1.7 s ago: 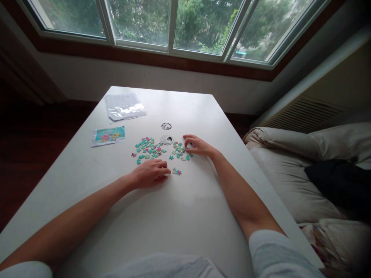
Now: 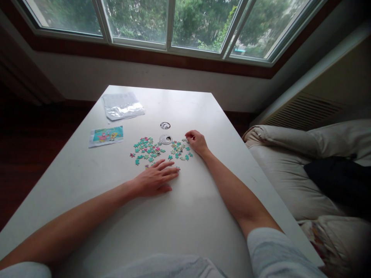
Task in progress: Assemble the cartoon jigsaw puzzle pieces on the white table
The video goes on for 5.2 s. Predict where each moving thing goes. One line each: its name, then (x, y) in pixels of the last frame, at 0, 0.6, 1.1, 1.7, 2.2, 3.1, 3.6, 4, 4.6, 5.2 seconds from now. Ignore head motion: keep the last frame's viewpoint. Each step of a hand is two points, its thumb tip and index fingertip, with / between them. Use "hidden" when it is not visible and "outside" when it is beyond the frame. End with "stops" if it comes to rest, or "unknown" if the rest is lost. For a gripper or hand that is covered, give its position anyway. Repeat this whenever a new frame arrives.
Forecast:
left hand: (171, 189)/(181, 177) (169, 179)/(174, 164) (164, 169)/(167, 155) (147, 151)/(149, 141) (154, 164)/(158, 147) (153, 159)/(157, 147) (153, 162)/(158, 151) (152, 157)/(157, 147) (142, 146)/(146, 142) (139, 147)/(145, 145)
right hand: (187, 138)/(185, 137) (172, 148)/(170, 140) (179, 140)/(175, 135) (186, 135)/(181, 133) (180, 139)/(175, 137) stops

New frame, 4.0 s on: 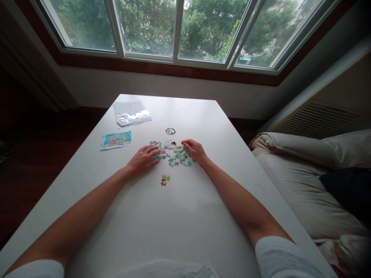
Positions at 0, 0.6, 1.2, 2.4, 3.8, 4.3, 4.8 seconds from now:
left hand: (158, 160)/(163, 151) (149, 150)/(153, 146) (145, 151)/(152, 149) (148, 151)/(152, 150) (164, 184)/(169, 177) stops

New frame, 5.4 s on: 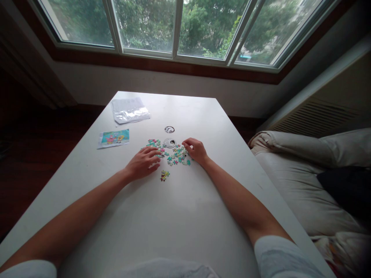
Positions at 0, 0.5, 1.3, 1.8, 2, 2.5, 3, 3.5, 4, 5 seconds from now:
small teal puzzle piece: hidden hidden hidden hidden hidden hidden (156, 160) (156, 160) (159, 164) (161, 170)
left hand: (158, 164)/(159, 163) (152, 154)/(154, 154) (156, 159)/(160, 158) (155, 158)/(159, 156) (156, 159)/(159, 158) (156, 161)/(158, 158) (154, 161)/(156, 159) (155, 159)/(157, 158) (157, 164)/(159, 164) (160, 170)/(160, 172)
right hand: (184, 144)/(183, 146) (177, 156)/(175, 154) (177, 154)/(175, 154) stops

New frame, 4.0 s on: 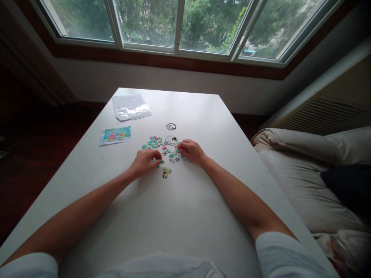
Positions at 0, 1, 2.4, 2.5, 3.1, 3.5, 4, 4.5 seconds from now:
left hand: (158, 161)/(161, 161) (161, 167)/(162, 169) (163, 165)/(162, 167) (163, 162)/(162, 165) (160, 159)/(160, 160) (163, 161)/(163, 162) (165, 165)/(165, 167) (165, 169)/(166, 167)

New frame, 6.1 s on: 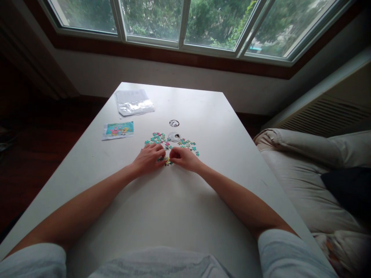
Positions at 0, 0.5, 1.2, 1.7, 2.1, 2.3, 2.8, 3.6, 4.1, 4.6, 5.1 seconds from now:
small turquoise puzzle piece: hidden hidden hidden hidden hidden hidden (182, 143) (183, 144) (183, 143) (173, 157) (173, 159)
right hand: (172, 160)/(172, 160) (172, 161)/(170, 161) (171, 160)/(170, 159) (171, 160)/(171, 161) (173, 161)/(171, 162) (176, 151)/(175, 151) (184, 144)/(185, 142) (184, 145)/(182, 143) (183, 145)/(184, 143) (176, 157)/(174, 157) (176, 160)/(175, 161)

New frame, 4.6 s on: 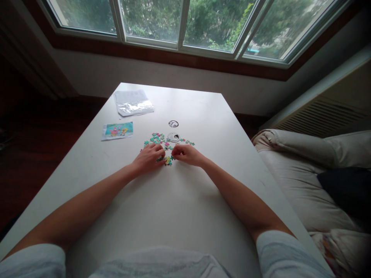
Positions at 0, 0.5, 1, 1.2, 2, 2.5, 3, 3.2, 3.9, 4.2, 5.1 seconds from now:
small multicolored puzzle piece: hidden hidden hidden hidden hidden hidden hidden (190, 144) (183, 140) (174, 146) (168, 155)
right hand: (175, 157)/(173, 157) (176, 161)/(174, 161) (175, 161)/(174, 161) (174, 161)/(174, 161) (174, 161)/(173, 161) (186, 145)/(186, 145) (191, 142)/(191, 143) (190, 144)/(190, 143) (185, 142)/(185, 141) (176, 149)/(174, 146) (170, 158)/(170, 154)

